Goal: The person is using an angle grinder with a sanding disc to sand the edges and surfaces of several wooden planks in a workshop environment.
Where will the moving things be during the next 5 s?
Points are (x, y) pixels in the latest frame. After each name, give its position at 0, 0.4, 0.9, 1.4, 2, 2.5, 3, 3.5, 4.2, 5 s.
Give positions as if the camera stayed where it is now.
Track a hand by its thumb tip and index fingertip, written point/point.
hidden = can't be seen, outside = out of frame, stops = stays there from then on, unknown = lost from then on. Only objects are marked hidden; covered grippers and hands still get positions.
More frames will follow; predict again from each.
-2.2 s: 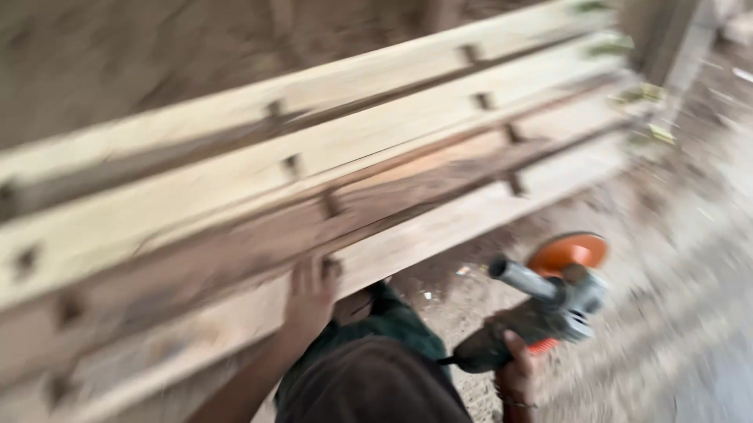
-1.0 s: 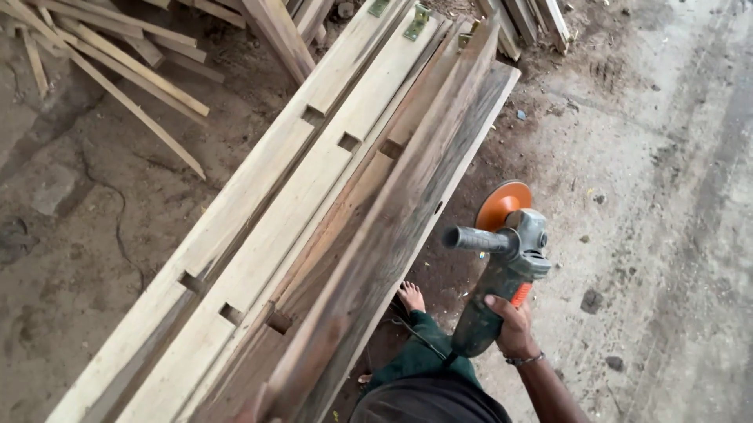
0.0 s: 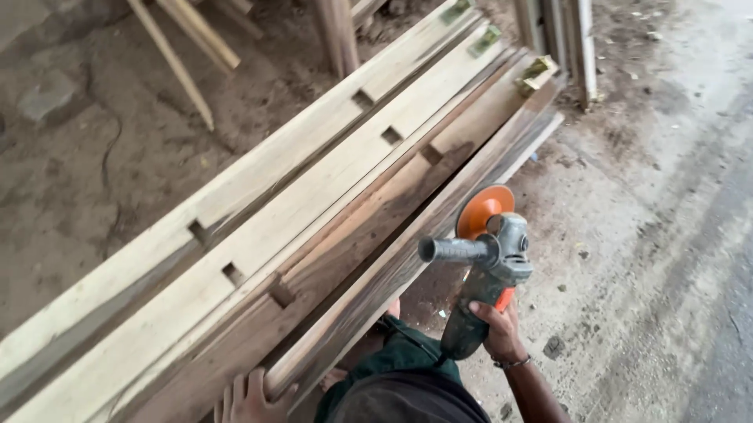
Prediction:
angle grinder with orange sanding disc: (491, 273) (485, 260) (401, 296) (326, 309) outside outside outside outside outside outside
dark-grained wooden plank: (318, 347) (301, 354) (323, 307) stops
left hand: (295, 390)/(263, 380) (294, 377)/(249, 350) (325, 410)/(301, 370) outside outside outside outside outside outside outside
right hand: (475, 306)/(471, 282) (477, 298)/(476, 268) (454, 293)/(436, 271) (399, 279)/(377, 258) outside outside outside outside outside outside

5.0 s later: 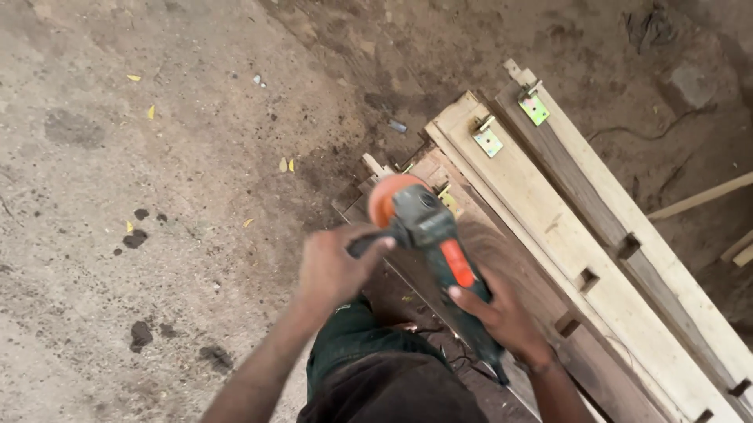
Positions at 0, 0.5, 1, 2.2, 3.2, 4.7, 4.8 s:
angle grinder with orange sanding disc: (435, 239) (455, 264) (501, 306) (504, 298) outside (581, 407) outside
left hand: (394, 246)/(385, 235) (407, 264)/(397, 252) (458, 299)/(445, 284) (458, 289)/(447, 275) outside/(572, 407) (555, 392)/(545, 373) (568, 413)/(557, 394)
right hand: (458, 293)/(458, 273) (486, 320)/(477, 298) (520, 366)/(518, 331) (528, 367)/(533, 323) outside outside outside

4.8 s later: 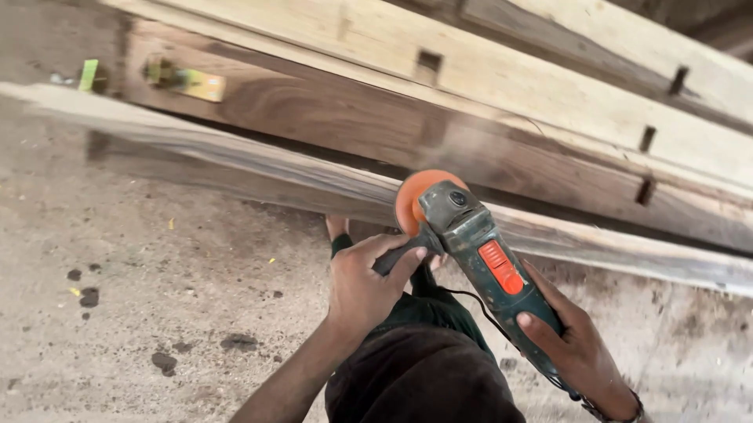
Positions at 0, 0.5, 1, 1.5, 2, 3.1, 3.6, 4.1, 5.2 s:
angle grinder with orange sanding disc: (473, 241) (585, 270) (658, 284) (675, 309) (518, 250) (721, 301) outside (719, 299) outside
left hand: (418, 253)/(408, 240) (547, 280)/(528, 267) (634, 292)/(614, 280) (654, 302)/(633, 286) (488, 273)/(472, 258) (701, 308)/(677, 295) outside/(751, 305) (695, 314)/(677, 301) outside
right hand: (522, 316)/(526, 266) (631, 342)/(623, 295) (698, 352)/(682, 308) (689, 367)/(683, 329) (572, 309)/(564, 256) (749, 365)/(742, 326) outside (751, 361)/(736, 311) outside

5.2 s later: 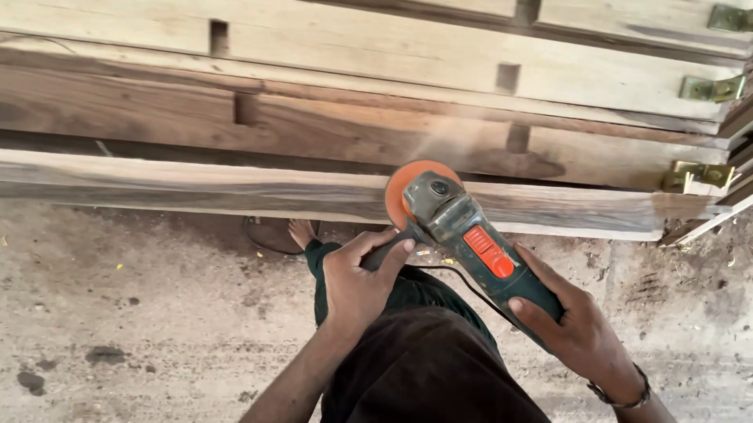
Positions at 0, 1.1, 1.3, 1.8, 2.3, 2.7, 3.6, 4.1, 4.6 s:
angle grinder with orange sanding disc: (461, 229) (408, 227) (425, 226) (516, 235) (572, 245) (631, 251) (548, 234) (627, 254) (680, 274)
left hand: (409, 245)/(396, 233) (365, 256)/(355, 243) (383, 251)/(370, 240) (464, 247)/(450, 234) (524, 248)/(508, 237) (587, 248)/(573, 232) (507, 241)/(493, 230) (592, 250)/(577, 240) (646, 263)/(627, 250)
right hand: (515, 302)/(527, 250) (470, 290)/(470, 234) (483, 294)/(487, 242) (565, 309)/(575, 263) (620, 330)/(629, 283) (657, 333)/(671, 293) (591, 314)/(594, 272) (658, 337)/(669, 294) (691, 352)/(703, 316)

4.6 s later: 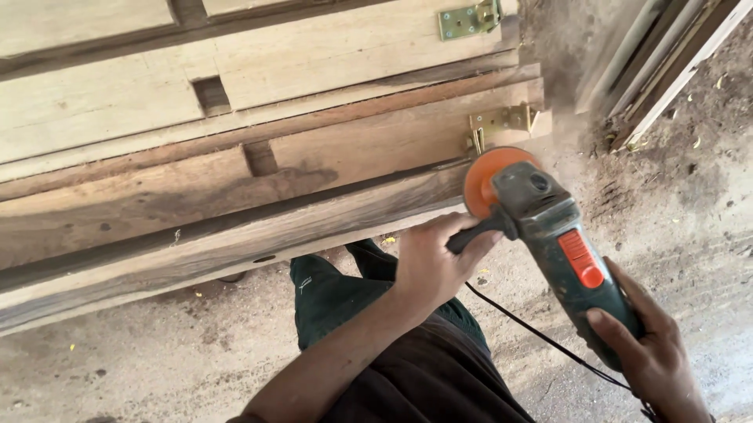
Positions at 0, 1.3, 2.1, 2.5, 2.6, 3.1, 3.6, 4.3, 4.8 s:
angle grinder with orange sanding disc: (555, 233) (621, 273) (548, 288) (482, 324) (473, 338) (466, 382) (457, 380) (437, 354) (425, 345)
dark-grained wooden plank: (59, 296) (59, 296) (59, 296) (54, 245) (64, 230) (88, 270) (116, 278) (139, 273) (102, 279)
left hand: (496, 238)/(482, 226) (572, 265)/(568, 260) (177, 260)/(104, 196) (120, 250)/(76, 204) (113, 243)/(69, 197) (123, 263)/(76, 235) (150, 272)/(106, 270) (167, 268)/(120, 277) (177, 263)/(129, 269)
right hand: (593, 309)/(609, 264) (637, 326)/(629, 308) (531, 321)/(519, 274) (479, 359)/(460, 308) (465, 364)/(453, 312) (453, 407)/(457, 353) (438, 402)/(445, 353) (419, 379)/(428, 325) (410, 369)/(421, 314)

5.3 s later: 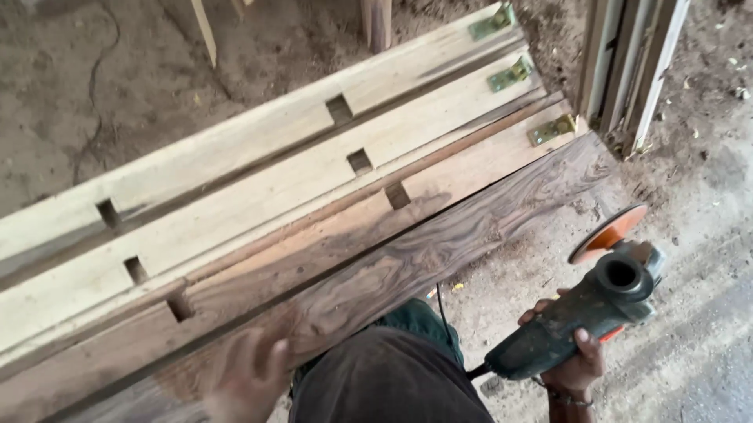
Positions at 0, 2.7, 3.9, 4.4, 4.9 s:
angle grinder with orange sanding disc: (582, 311) outside outside outside outside
left hand: (280, 349)/(251, 333) outside outside outside outside

